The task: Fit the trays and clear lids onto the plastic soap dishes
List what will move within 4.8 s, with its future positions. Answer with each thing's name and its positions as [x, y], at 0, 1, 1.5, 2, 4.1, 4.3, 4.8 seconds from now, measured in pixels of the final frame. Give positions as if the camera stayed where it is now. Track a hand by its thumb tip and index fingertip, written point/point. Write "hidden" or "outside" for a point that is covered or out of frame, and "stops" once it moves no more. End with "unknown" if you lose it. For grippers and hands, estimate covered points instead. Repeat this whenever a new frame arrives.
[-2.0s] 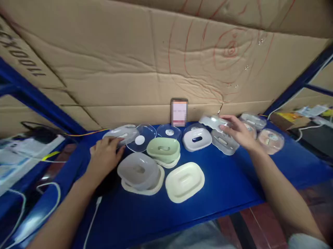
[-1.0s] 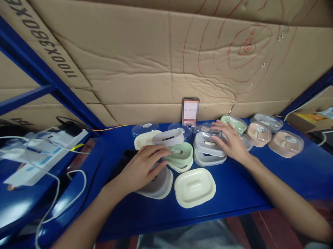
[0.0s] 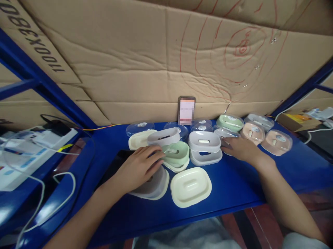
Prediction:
lavender slotted tray: [226, 138] [187, 128] stops
pink slotted tray: [253, 133] [253, 133] [249, 134] [247, 136] [249, 142] [250, 145] [250, 145]
clear lid with sticker: [254, 129] [251, 129] hidden hidden [240, 124] stops
right hand: [221, 146]/[223, 142] [242, 132]/[247, 125] [243, 130]/[246, 131] [240, 133]/[243, 132] [246, 126]/[249, 123] [247, 128]/[251, 125] [254, 120]/[253, 121]

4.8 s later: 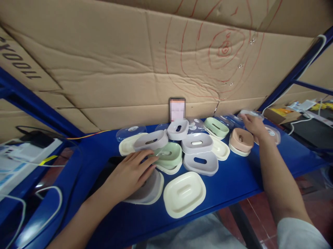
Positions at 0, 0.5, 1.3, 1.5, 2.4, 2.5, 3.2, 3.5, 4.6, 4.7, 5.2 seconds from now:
grey-lilac slotted tray: [144, 190] [144, 190] [144, 190] [144, 190] [144, 190] [144, 190] [144, 190] [144, 190] [136, 186] stops
lavender slotted tray: [178, 129] [178, 129] [178, 129] [178, 129] [178, 129] [178, 129] [178, 129] [178, 129] [176, 132] [171, 131] [171, 131]
lavender slotted tray: [250, 116] [250, 116] [250, 116] [250, 116] [250, 116] [250, 116] [250, 116] [243, 119] [194, 127] stops
pink slotted tray: [272, 136] [272, 136] hidden hidden [219, 130] stops
clear lid with sticker: [251, 114] [251, 114] [251, 114] [251, 114] [248, 119] [248, 119] [262, 128] [270, 133] stops
clear lid with sticker: [272, 133] [260, 118] hidden hidden hidden hidden hidden hidden hidden hidden hidden
left hand: [152, 166]/[158, 160] [153, 167]/[158, 160] [153, 167]/[158, 160] [153, 167]/[158, 160] [153, 166]/[158, 160] [153, 166]/[158, 160] [153, 166]/[158, 159] [156, 170]/[161, 160] [145, 157]/[143, 139] [144, 157]/[143, 141] [145, 157]/[145, 142]
right hand: [243, 116]/[241, 117] [253, 120]/[261, 115] unknown

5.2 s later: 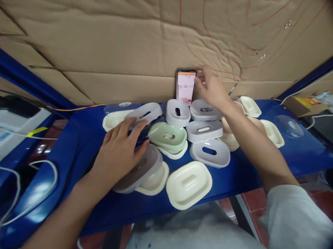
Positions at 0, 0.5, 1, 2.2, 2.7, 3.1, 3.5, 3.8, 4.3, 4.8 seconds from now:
grey-lilac slotted tray: [138, 168] [140, 160] [141, 158] [134, 164] stops
lavender slotted tray: [210, 152] [210, 152] [211, 152] [188, 175] [189, 175] [189, 176] [189, 177] [188, 175] [186, 173] [257, 162]
clear lid with sticker: hidden hidden hidden [163, 132] [163, 133] [202, 180] [197, 181] [189, 174] [187, 172] [258, 160]
left hand: [147, 139]/[147, 122] [150, 169]/[159, 157] [159, 186]/[170, 171] [171, 194]/[174, 185] [171, 189]/[174, 183] [169, 188]/[174, 185] [167, 189]/[183, 181] [167, 186]/[179, 173] [169, 188]/[175, 172] [165, 189]/[177, 178]
right hand: [193, 78]/[192, 70] [197, 196]/[188, 171] [220, 169]/[212, 157] [171, 142]/[160, 139] [165, 131]/[161, 129] [214, 164]/[206, 163] [219, 195]/[202, 166] [206, 191]/[188, 176] [194, 194]/[184, 175] [251, 176]/[271, 160]

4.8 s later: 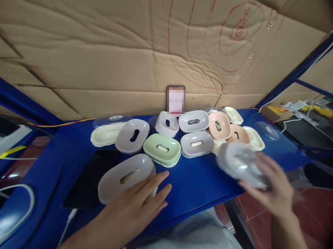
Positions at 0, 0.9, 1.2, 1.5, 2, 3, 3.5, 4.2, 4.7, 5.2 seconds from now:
green slotted tray: [162, 148] [162, 148] [162, 148] [162, 148] [162, 148] [162, 133] [161, 134] [199, 155] [194, 165] [190, 174]
lavender slotted tray: [243, 165] [277, 148] stops
lavender slotted tray: [197, 144] [196, 144] [200, 153] [200, 157] [207, 132] [194, 124] stops
cream soap dish base: hidden hidden hidden [193, 174] [193, 174] [202, 168] [199, 177] [197, 195] [192, 186] hidden
clear lid with sticker: [243, 163] [278, 146] stops
left hand: [159, 201]/[171, 188] [152, 177]/[152, 166] [151, 175]/[153, 163] [157, 183]/[162, 171] [130, 195]/[150, 182] [192, 188]/[195, 174] [185, 190]/[189, 181] [184, 215]/[182, 206] [177, 186]/[186, 178] [185, 195]/[185, 187]
right hand: [239, 178]/[252, 161] [209, 160]/[203, 147] [210, 167]/[205, 159] [207, 169]/[205, 164] [212, 147]/[199, 141] [177, 152]/[168, 153] [163, 160]/[160, 156] [221, 167]/[208, 158] [204, 191]/[196, 177] [226, 157]/[218, 147]

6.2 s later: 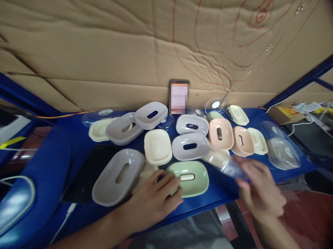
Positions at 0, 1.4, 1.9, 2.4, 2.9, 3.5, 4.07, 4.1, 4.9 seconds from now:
green slotted tray: [187, 178] [189, 180] [190, 179] [193, 179] [192, 177] [191, 176] [280, 123] [281, 119] [254, 116]
clear lid with sticker: [225, 165] [190, 177] [191, 176] [193, 175] [193, 174] [191, 173] [282, 120] [282, 117] [255, 114]
left hand: [181, 196]/[181, 191] [184, 196]/[188, 173] [180, 193]/[189, 173] [180, 190]/[190, 176] [177, 187]/[189, 175] [176, 185]/[187, 175] [177, 193]/[192, 184] [178, 193]/[192, 184] [180, 181]/[188, 164]
right hand: [228, 186]/[232, 174] [201, 198]/[196, 188] [203, 194]/[197, 185] [206, 192]/[205, 180] [202, 190]/[204, 172] [201, 189]/[201, 169] [271, 135]/[295, 121] [273, 129]/[295, 118] [252, 117]/[260, 115]

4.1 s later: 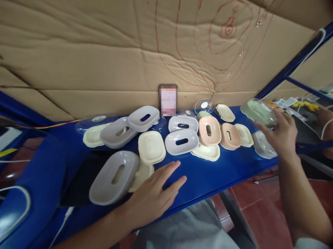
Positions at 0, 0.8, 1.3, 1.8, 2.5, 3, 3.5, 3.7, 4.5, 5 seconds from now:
green slotted tray: [259, 113] [238, 113] [235, 113] stops
lavender slotted tray: [182, 142] [181, 142] [180, 172] [180, 171] [180, 171] [179, 164] [185, 167] [183, 168] [177, 169] [180, 167]
pink slotted tray: [210, 130] [210, 130] [209, 129] [200, 155] [203, 138] stops
cream soap dish base: [207, 151] [207, 151] [207, 151] [207, 151] [207, 151] [186, 179] [182, 183] hidden hidden hidden
clear lid with sticker: [260, 111] [239, 111] [236, 111] stops
clear lid with sticker: hidden hidden [182, 116] [182, 116] [182, 116] [182, 116] [182, 116] [182, 116] [198, 109] [177, 165]
left hand: [172, 187]/[184, 177] [174, 177]/[181, 160] [174, 187]/[175, 182] [171, 183]/[181, 172] [175, 186]/[178, 181] [173, 181]/[177, 178] [178, 187]/[182, 177] [174, 185]/[180, 181] [173, 183]/[172, 181] [169, 178]/[174, 158]
right hand: [254, 123]/[271, 112] [237, 114]/[244, 112] [206, 152]/[206, 140] [214, 169]/[212, 164] [214, 150]/[209, 143] [209, 170]/[202, 166] [199, 179]/[195, 164] [198, 180]/[190, 170] [205, 118]/[205, 108] [205, 177]/[199, 170]

